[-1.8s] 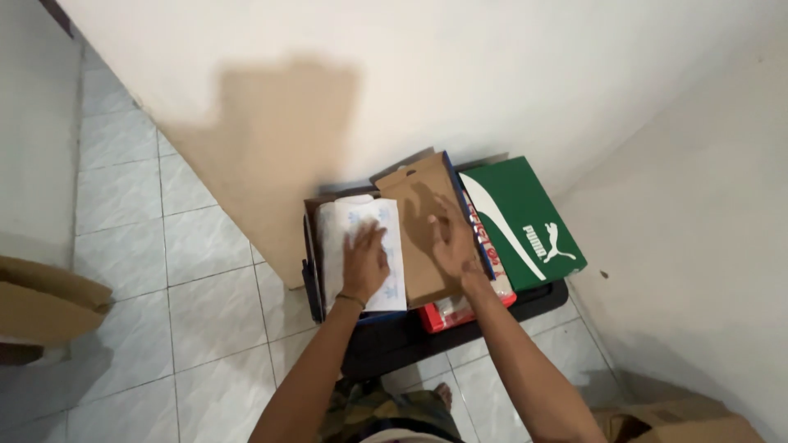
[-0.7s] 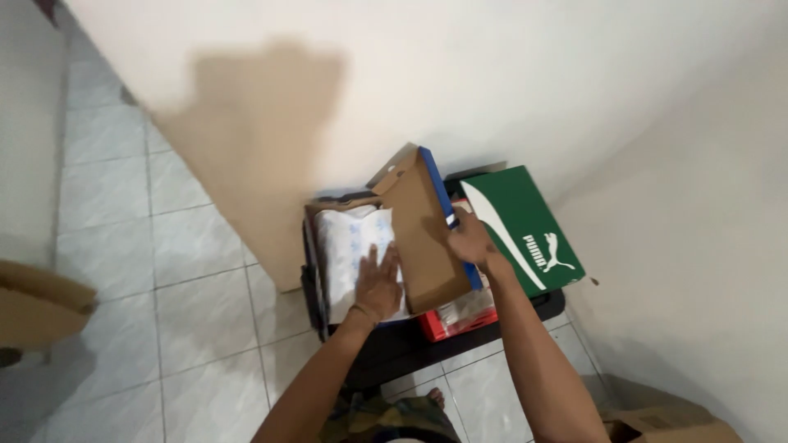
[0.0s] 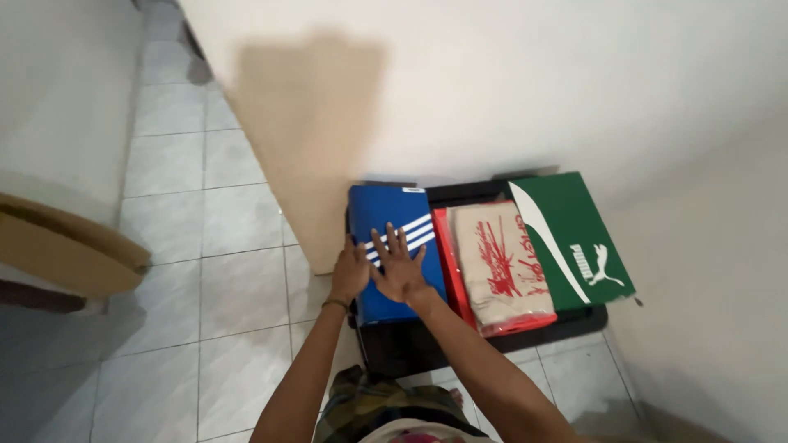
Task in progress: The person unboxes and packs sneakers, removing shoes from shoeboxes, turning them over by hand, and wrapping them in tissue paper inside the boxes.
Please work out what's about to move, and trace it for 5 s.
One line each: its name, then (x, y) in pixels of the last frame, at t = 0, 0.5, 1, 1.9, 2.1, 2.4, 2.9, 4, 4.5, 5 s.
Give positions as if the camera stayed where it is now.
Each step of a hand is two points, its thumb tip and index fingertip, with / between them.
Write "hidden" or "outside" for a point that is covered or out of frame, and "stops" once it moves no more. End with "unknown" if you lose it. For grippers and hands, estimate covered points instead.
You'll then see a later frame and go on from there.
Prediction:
blue Adidas shoebox: (394, 252) (399, 261) (386, 272) stops
bagged beige cloth with red print: (500, 265) (500, 265) (480, 272) (388, 225) (391, 227) (419, 219) stops
red Nike shoebox: (458, 277) (458, 277) (458, 277) (458, 277) (530, 254) (550, 264) (538, 272) (594, 265) (567, 268) (567, 268)
packet of black Nike socks: hidden hidden hidden hidden hidden hidden hidden (527, 285) (520, 285) (559, 242)
left hand: (366, 239)/(352, 230) (391, 251)/(387, 235) (467, 265)/(446, 259) (359, 211)/(332, 198) (402, 226)/(394, 216) (454, 263)/(430, 244) (464, 267)/(414, 258) (517, 258)/(515, 245) (481, 274)/(452, 267) (493, 274)/(473, 268)
right hand: (368, 266)/(375, 231) (439, 246)/(455, 222) (485, 264)/(504, 263) (473, 242)/(478, 227) (510, 250)/(517, 237) (511, 257)/(525, 235) (521, 264)/(554, 228) (567, 262)/(570, 238) (510, 279)/(520, 258) (554, 220)/(546, 224)

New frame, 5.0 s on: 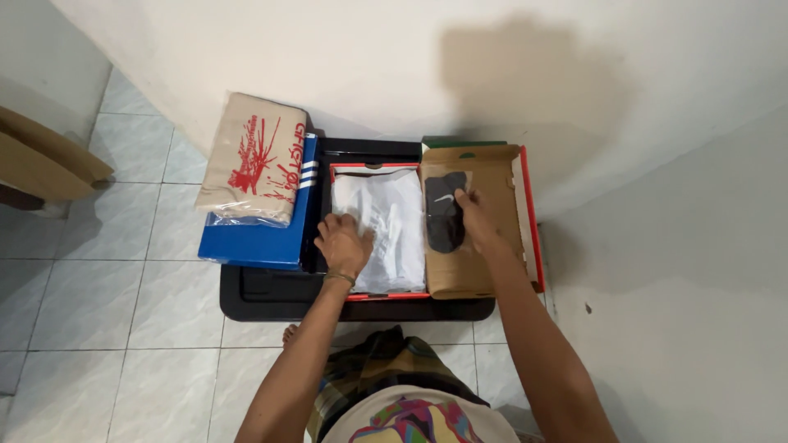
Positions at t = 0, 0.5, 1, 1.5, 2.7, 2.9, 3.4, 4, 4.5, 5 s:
packet of black Nike socks: (445, 213) (312, 174) (255, 162) (260, 155) stops
large white tissue sheet: (382, 229) (382, 229) (382, 229) (382, 229) (288, 223) (291, 224) (277, 224) stops
grey and white Nike sneaker: hidden hidden hidden hidden (366, 230) (366, 230) (370, 232) (373, 222) (348, 218) (362, 208)
left hand: (371, 234)/(353, 224) (304, 160)/(299, 160) (287, 167)/(265, 153) (378, 238)/(357, 209) (249, 191)/(231, 183) (292, 198)/(288, 180) (360, 241)/(344, 217) (362, 209)/(348, 208) (330, 207)/(353, 202) (346, 201)/(372, 199)
right hand: (457, 192)/(456, 196) (380, 194)/(380, 184) (409, 212)/(428, 188) (422, 205)/(419, 206) (406, 204)/(402, 198) (383, 236)/(385, 233) (374, 207)/(379, 202) (391, 189)/(384, 200) (382, 168)/(377, 149) (376, 214)/(380, 145)

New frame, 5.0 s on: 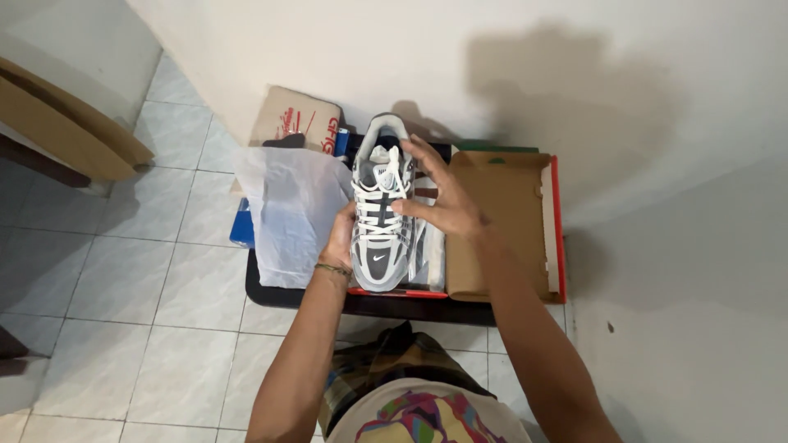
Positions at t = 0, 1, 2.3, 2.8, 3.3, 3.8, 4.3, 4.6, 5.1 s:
grey and white Nike sneaker: (382, 204) (392, 205) (396, 217) (395, 213) (389, 208) (386, 206) (384, 201) (378, 188) (367, 185)
left hand: (367, 196)/(391, 196) (373, 190)/(394, 182) (382, 194)/(404, 192) (373, 189)/(405, 194) (366, 181)/(395, 179) (360, 179)/(390, 176) (355, 178)/(390, 178) (342, 169)/(381, 163) (329, 173)/(368, 162)
right hand: (395, 210)/(403, 143) (411, 179)/(414, 162) (425, 193)/(427, 188) (434, 175)/(440, 154) (415, 208)/(418, 200) (401, 229)/(402, 220) (417, 211)/(418, 203) (407, 209)/(409, 207) (398, 207)/(398, 203)

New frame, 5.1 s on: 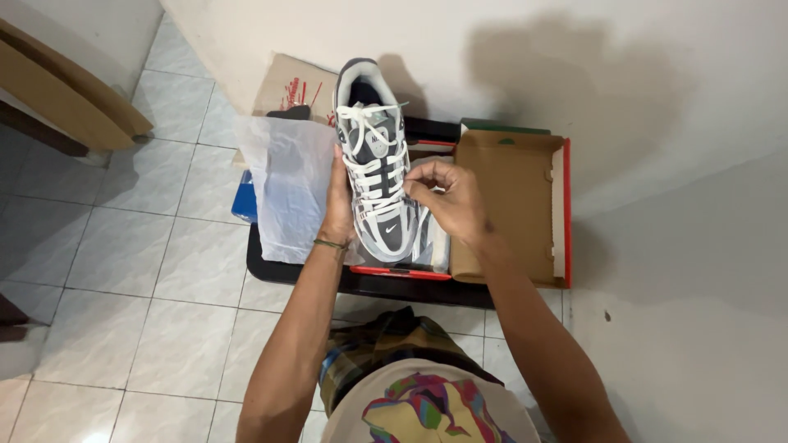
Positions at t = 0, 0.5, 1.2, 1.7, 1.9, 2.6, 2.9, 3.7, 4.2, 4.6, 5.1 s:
large white tissue sheet: (295, 187) (295, 187) (295, 187) (295, 187) (295, 187) (295, 187) (295, 187) (310, 202) (322, 186) (336, 185) (391, 204)
grey and white Nike sneaker: (374, 162) (378, 152) (400, 153) (397, 166) (395, 168) (409, 173) (404, 175) (385, 195) (383, 204) (389, 203) (389, 203)
left hand: (336, 148)/(375, 139) (344, 144)/(383, 135) (346, 145)/(386, 142) (349, 149)/(388, 149) (349, 150)/(388, 150) (377, 165)/(377, 155) (366, 179)/(367, 172) (287, 188)/(248, 189) (310, 167)/(301, 174) (333, 163)/(317, 166) (396, 231)/(373, 190)
right hand: (406, 186)/(406, 182) (405, 187)/(414, 174) (411, 180)/(414, 169) (410, 176)/(410, 172) (424, 164)/(423, 154) (398, 184)/(415, 161) (407, 187)/(410, 176) (387, 205)/(395, 202) (395, 199)/(410, 184) (423, 203)/(438, 177) (401, 244)/(427, 201)

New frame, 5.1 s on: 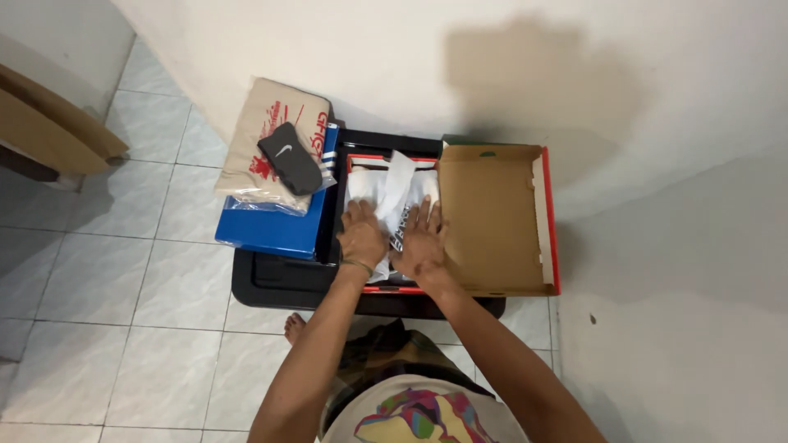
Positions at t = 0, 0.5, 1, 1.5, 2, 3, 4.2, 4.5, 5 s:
large white tissue sheet: (383, 212) (377, 205) (317, 198) (298, 205) stops
grey and white Nike sneaker: (421, 229) (421, 229) (421, 229) (415, 223) (417, 226) (456, 191) (471, 158) (468, 187) (463, 198)
inner white tissue sheet: (425, 187) (425, 187) (425, 187) (425, 187) (424, 185) (475, 227) (462, 243) stops
left hand: (388, 239)/(364, 199) (376, 229)/(357, 203) (283, 204)/(272, 204) (411, 250)/(396, 250) (417, 242)/(402, 241) (394, 190)/(409, 191) (447, 211)/(435, 204) (419, 198)/(406, 208) (404, 172)/(422, 166)
right hand: (394, 252)/(418, 208) (399, 248)/(411, 216) (410, 227)/(421, 205) (433, 205)/(446, 206) (427, 204)/(437, 202) (490, 173)/(505, 159) (496, 142)/(458, 137) (485, 144)/(455, 141) (456, 144)/(435, 138)

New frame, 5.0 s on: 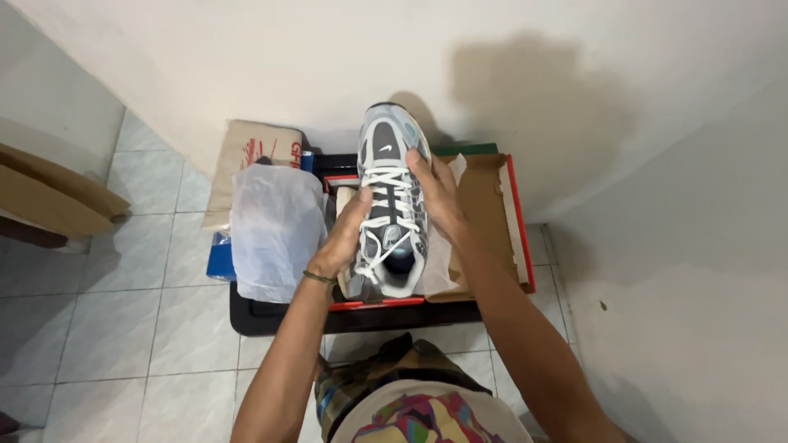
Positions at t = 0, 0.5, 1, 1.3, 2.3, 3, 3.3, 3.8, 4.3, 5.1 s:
grey and white Nike sneaker: (393, 201) (391, 203) (383, 208) (373, 200) (356, 200) (357, 205) (358, 206) (358, 208) (354, 210) (355, 215)
left hand: (369, 189)/(391, 183) (357, 185)/(394, 187) (352, 216)/(387, 185) (335, 191)/(382, 184) (343, 190)/(360, 180) (348, 190)/(361, 186) (340, 182)/(365, 190) (325, 180)/(363, 177) (318, 180)/(368, 184) (326, 188)/(368, 190)
right hand: (415, 157)/(399, 155) (421, 149)/(393, 155) (416, 161)/(398, 152) (410, 170)/(407, 153) (370, 222)/(374, 215) (380, 224)/(377, 219) (373, 195)/(376, 195) (361, 216)/(357, 200) (377, 215)/(375, 204) (384, 230)/(391, 226)

